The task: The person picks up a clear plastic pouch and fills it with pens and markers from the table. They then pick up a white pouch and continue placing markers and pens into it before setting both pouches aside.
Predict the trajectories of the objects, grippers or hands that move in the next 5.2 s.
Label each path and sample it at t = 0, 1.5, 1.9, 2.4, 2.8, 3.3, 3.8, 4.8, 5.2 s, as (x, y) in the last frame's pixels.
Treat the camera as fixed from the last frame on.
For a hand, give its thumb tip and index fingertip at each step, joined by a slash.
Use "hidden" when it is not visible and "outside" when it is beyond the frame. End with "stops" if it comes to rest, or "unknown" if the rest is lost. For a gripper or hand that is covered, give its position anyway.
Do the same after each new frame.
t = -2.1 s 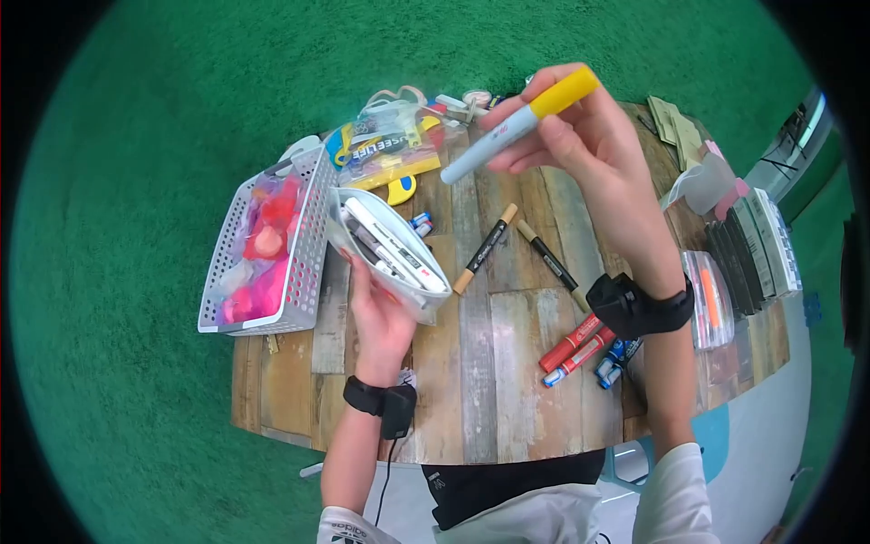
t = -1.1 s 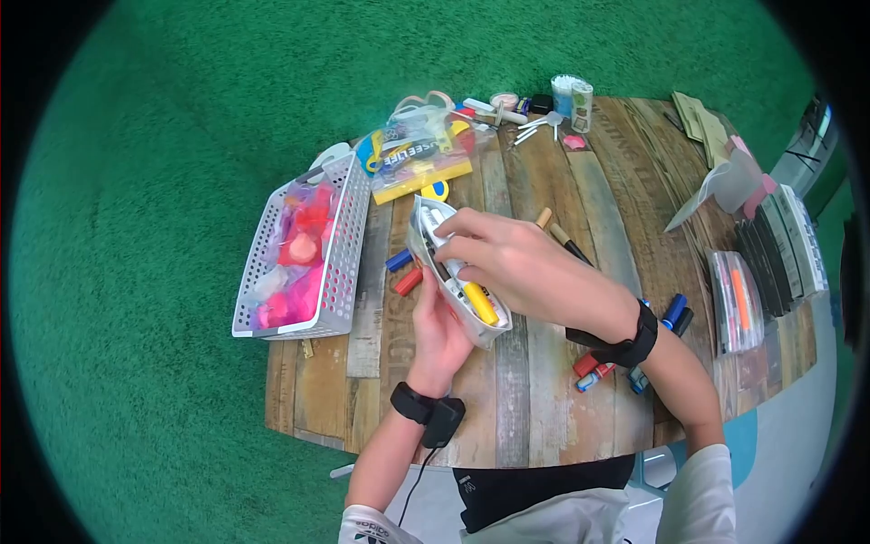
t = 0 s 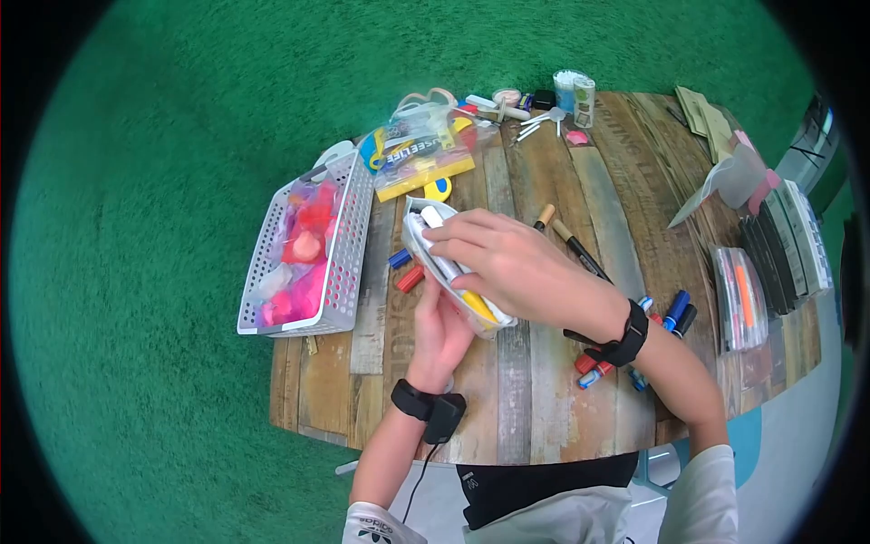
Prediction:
white marker with yellow cap: (454, 279) hidden hidden (387, 271) (342, 373) (438, 409) (474, 397) (503, 405) (507, 392)
clear flower-print pouch of markers: (455, 271) (440, 265) (438, 261) (383, 252) (348, 360) (439, 391) (471, 384) (498, 390) (504, 386)
black marker with tan caps: (541, 222) (541, 222) (541, 222) (541, 222) (541, 222) (516, 264) (508, 387) (493, 444) (506, 426)
left hand: (426, 267)/(451, 245) (440, 264)/(456, 240) (437, 266)/(450, 246) (358, 272)/(387, 233) (311, 360)/(350, 320) (392, 412)/(423, 372) (431, 398)/(463, 362) (458, 391)/(492, 360) (474, 388)/(504, 359)
right hand: (455, 280)/(447, 253) (467, 264)/(465, 251) (472, 270)/(475, 262) (502, 199)/(506, 195) (496, 252)/(498, 243) (540, 263)/(516, 260) (548, 368)/(524, 363) (546, 468)/(539, 426) (555, 456)/(550, 415)

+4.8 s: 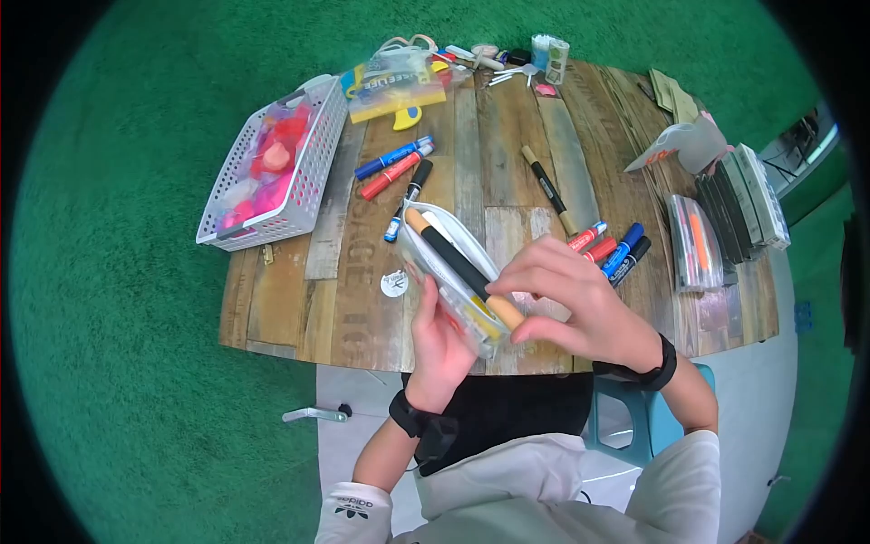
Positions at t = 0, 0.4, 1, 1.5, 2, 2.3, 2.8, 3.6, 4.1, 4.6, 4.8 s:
white marker with yellow cap: (461, 296) (464, 287) (471, 291) (468, 283) (461, 279) (465, 273) (466, 269) (468, 260) (464, 256) (483, 249) (482, 251)
clear flower-print pouch of markers: (455, 280) (461, 280) (470, 285) (463, 283) (457, 284) (458, 280) (459, 277) (460, 267) (451, 265) (479, 259) (481, 262)
black marker with tan caps: (459, 265) (469, 261) (478, 264) (469, 263) (471, 261) (478, 254) (481, 249) (481, 240) (472, 237) (490, 236) (489, 238)
left hand: (416, 276)/(451, 251) (431, 277)/(462, 256) (436, 281)/(468, 258) (431, 283)/(463, 256) (435, 286)/(451, 261) (447, 288)/(451, 259) (445, 293)/(451, 259) (453, 283)/(457, 253) (447, 275)/(442, 250) (458, 254)/(474, 232) (453, 254)/(478, 235)
right hand: (511, 342)/(502, 289) (519, 332)/(512, 290) (532, 337)/(540, 297) (531, 327)/(539, 287) (547, 310)/(552, 279) (569, 296)/(558, 276) (563, 298)/(562, 266) (560, 282)/(559, 255) (551, 271)/(546, 253) (565, 263)/(562, 250) (559, 284)/(562, 266)

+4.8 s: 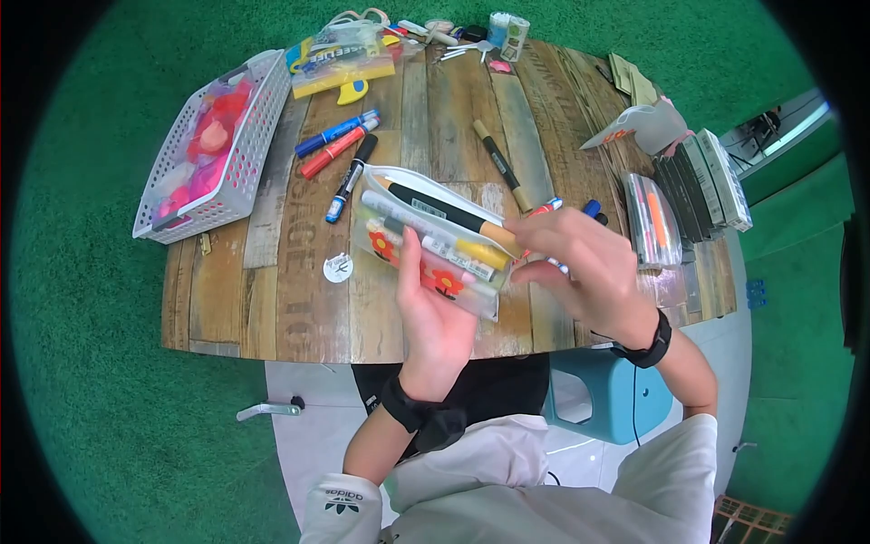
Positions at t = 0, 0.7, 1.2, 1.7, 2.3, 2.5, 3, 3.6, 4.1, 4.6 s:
white marker with yellow cap: (435, 228) (449, 239) (450, 236) (458, 236) (457, 240) (453, 244) (458, 255) (451, 260) (444, 264) (416, 316)
clear flower-print pouch of markers: (434, 241) (450, 244) (452, 240) (458, 238) (457, 237) (454, 234) (465, 241) (453, 244) (451, 245) (430, 295)
black marker with tan caps: (446, 212) (454, 216) (460, 213) (470, 219) (470, 219) (469, 220) (478, 228) (456, 243) (462, 248) (425, 305)
left hand: (403, 232)/(430, 211) (410, 242)/(436, 215) (418, 237)/(445, 212) (427, 236)/(453, 216) (424, 238)/(447, 217) (419, 240)/(444, 216) (429, 247)/(446, 221) unknown
right hand: (523, 262)/(528, 242) (534, 275)/(548, 252) (546, 289)/(546, 257) (544, 285)/(544, 263) (546, 293)/(549, 268) (548, 297)/(550, 271) (550, 313)/(548, 294) (520, 329)/(540, 302) (539, 321)/(546, 302) (524, 374)/(528, 363)

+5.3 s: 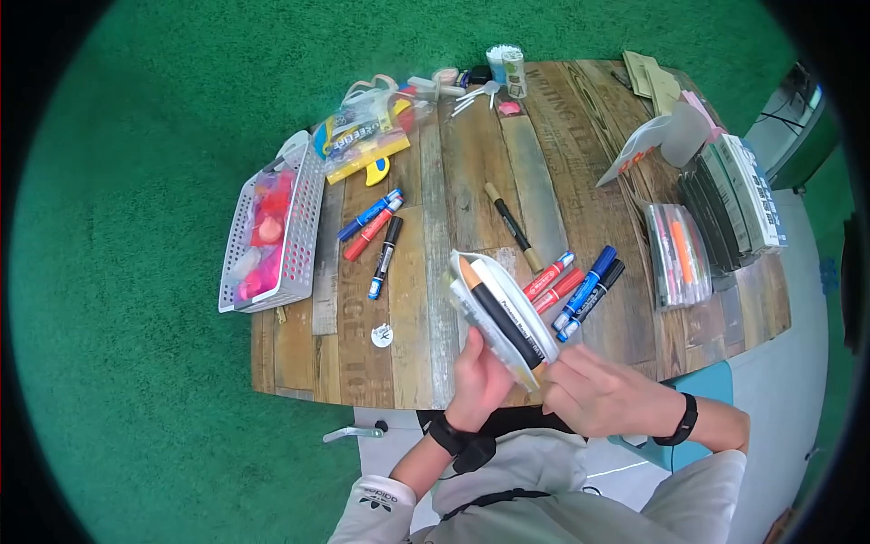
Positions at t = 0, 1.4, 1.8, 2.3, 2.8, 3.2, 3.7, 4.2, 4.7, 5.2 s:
white marker with yellow cap: (495, 337) (524, 330) (643, 283) (669, 273) (651, 274) hidden hidden hidden hidden (683, 266)
clear flower-print pouch of markers: (502, 318) (528, 309) (634, 271) (660, 271) (650, 267) (632, 270) (634, 269) (643, 272) (674, 258) (685, 258)
black marker with tan caps: (504, 322) (529, 311) (643, 265) (664, 261) (642, 259) (637, 265) (636, 268) (642, 266) (674, 253) (681, 251)
clear pouch of colored pens: (678, 254) (678, 254) (678, 254) (678, 254) (678, 254) (675, 255) (670, 252) (671, 232) (700, 232) (706, 240)
left hand: (459, 331)/(499, 301) (489, 307)/(533, 276) (612, 254)/(617, 248) (648, 230)/(626, 202) (649, 204)/(650, 213) (639, 200)/(644, 211) (635, 209)/(639, 216) (633, 202)/(634, 211) (660, 192)/(661, 200) (671, 191)/(665, 197)
right hand: (561, 404)/(568, 399) (568, 408)/(582, 395) (655, 359)/(677, 345) (675, 327)/(692, 320) (675, 332)/(685, 316) (708, 296)/(715, 297) (696, 287)/(705, 282) (680, 281)/(688, 268) (709, 281)/(719, 270) (714, 292)/(724, 279)

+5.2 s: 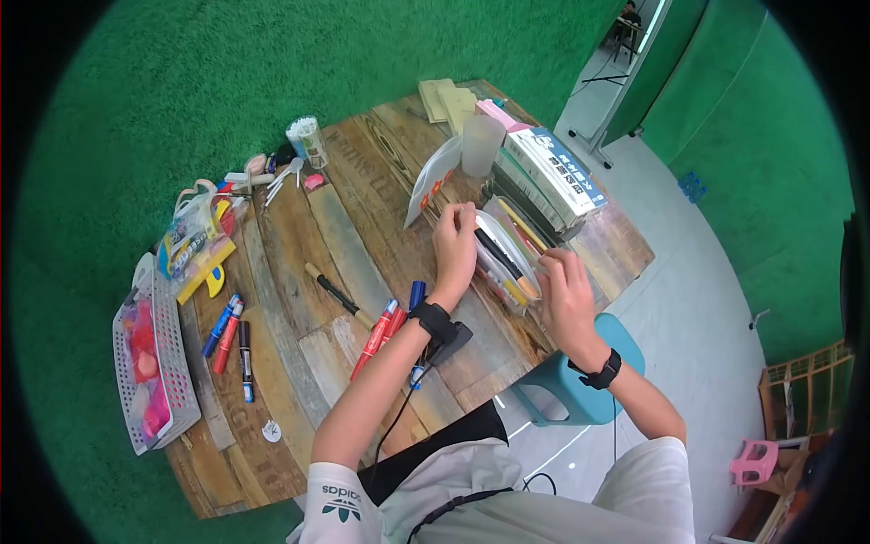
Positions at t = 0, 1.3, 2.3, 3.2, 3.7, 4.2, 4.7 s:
white translucent flower-print pouch: (432, 180) (433, 174) (238, 310) (297, 318) (299, 304) (264, 311) (256, 312)
left hand: (470, 207)/(469, 214) (267, 299)/(281, 295) (215, 325)/(231, 300) (255, 325)/(274, 307) (272, 334)/(271, 306) (240, 348)/(265, 305) (236, 348)/(255, 305)
right hand: (542, 277)/(545, 263) (398, 209)/(421, 201) (241, 326)/(235, 316) (273, 323)/(273, 313) (283, 292)/(276, 286) (255, 335)/(249, 322) (244, 331)/(235, 315)

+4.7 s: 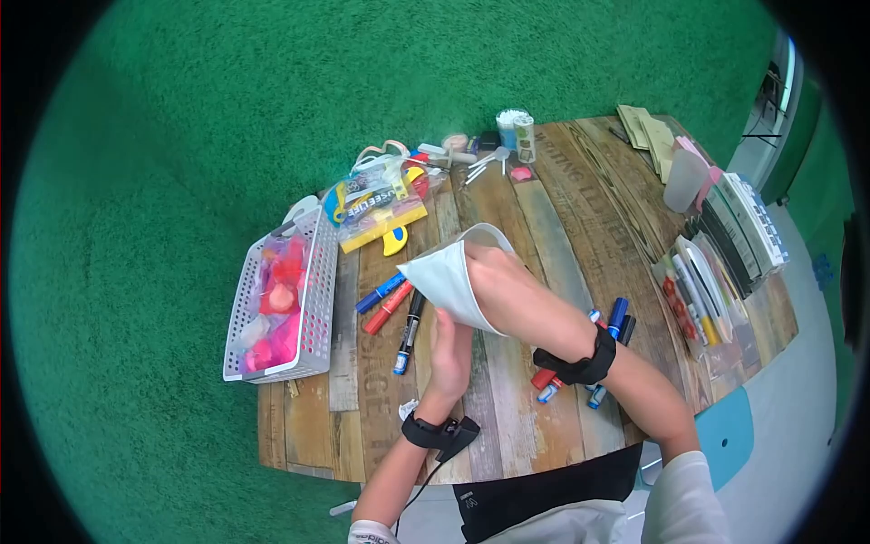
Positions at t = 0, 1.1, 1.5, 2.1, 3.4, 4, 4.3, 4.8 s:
white translucent flower-print pouch: (459, 279) (412, 291) (420, 290) (415, 292) (437, 297) (456, 302) stops
bunch of red, blue and black markers: (582, 360) (582, 360) (577, 361) (577, 355) (560, 254) (483, 236) (458, 255) (464, 292)
left hand: (431, 308)/(458, 272) (381, 294)/(415, 271) (386, 296)/(418, 275) (381, 296)/(415, 272) (392, 294)/(427, 280) (416, 293)/(451, 275) (410, 294)/(438, 270) (411, 296)/(440, 266)
right hand: (452, 292)/(447, 272) (593, 277)/(581, 265) (610, 352)/(572, 339) (582, 350)/(563, 343) (536, 254)/(540, 213) (449, 243)/(449, 199) (429, 266)/(430, 223) (438, 264)/(441, 241)

